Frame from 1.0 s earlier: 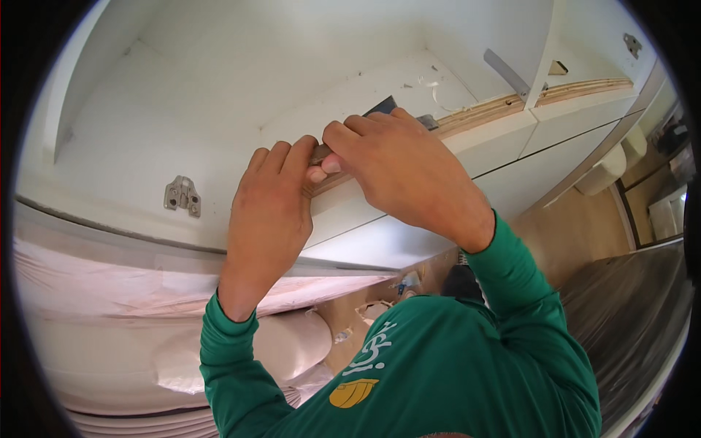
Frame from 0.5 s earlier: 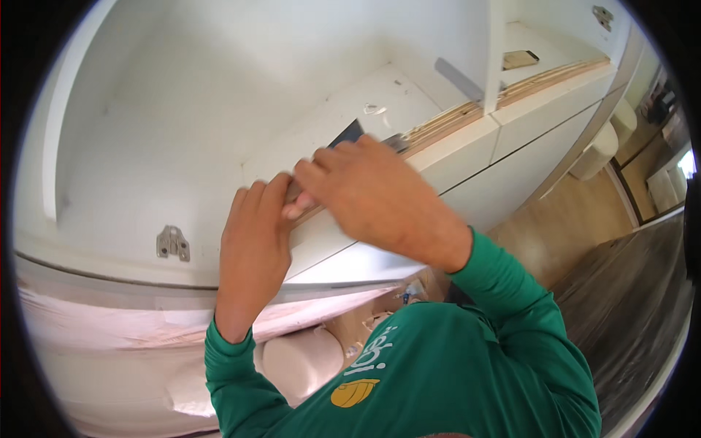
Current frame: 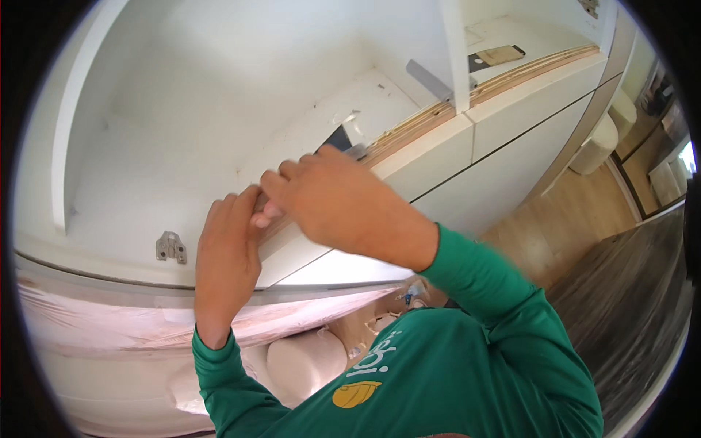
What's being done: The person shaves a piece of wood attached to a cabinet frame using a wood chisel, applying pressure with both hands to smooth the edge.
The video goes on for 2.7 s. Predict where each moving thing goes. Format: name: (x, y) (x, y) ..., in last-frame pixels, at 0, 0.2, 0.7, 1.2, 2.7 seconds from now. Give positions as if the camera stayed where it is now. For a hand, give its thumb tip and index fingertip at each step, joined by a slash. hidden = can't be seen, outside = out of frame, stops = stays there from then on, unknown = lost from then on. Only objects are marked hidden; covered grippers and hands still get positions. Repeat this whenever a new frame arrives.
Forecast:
metal wood chisel: (310, 180) (312, 178) (312, 175) (311, 187) (279, 205)
left hand: (256, 211)/(258, 192) (258, 213)/(264, 189) (258, 211)/(262, 188) (253, 226)/(261, 196) (228, 243)/(232, 218)
right hand: (288, 207)/(289, 198) (295, 200)/(294, 192) (294, 202)/(294, 193) (286, 214)/(290, 204) (254, 238)/(263, 227)

